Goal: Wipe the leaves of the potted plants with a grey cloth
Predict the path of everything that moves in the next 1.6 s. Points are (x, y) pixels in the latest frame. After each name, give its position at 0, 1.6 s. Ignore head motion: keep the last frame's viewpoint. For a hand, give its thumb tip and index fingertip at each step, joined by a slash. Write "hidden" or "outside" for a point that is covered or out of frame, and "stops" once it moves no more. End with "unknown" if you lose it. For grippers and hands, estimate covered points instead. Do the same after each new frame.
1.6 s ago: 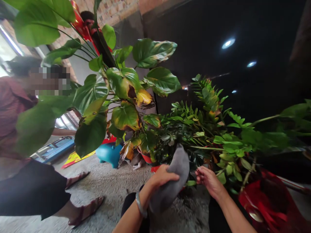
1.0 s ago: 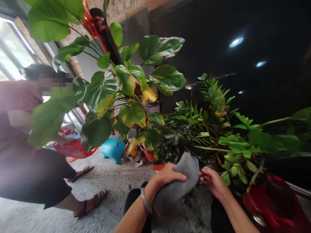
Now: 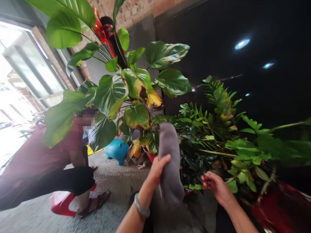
grey cloth: (171, 163) (159, 151)
left hand: (173, 160)/(172, 162) (159, 144)/(158, 145)

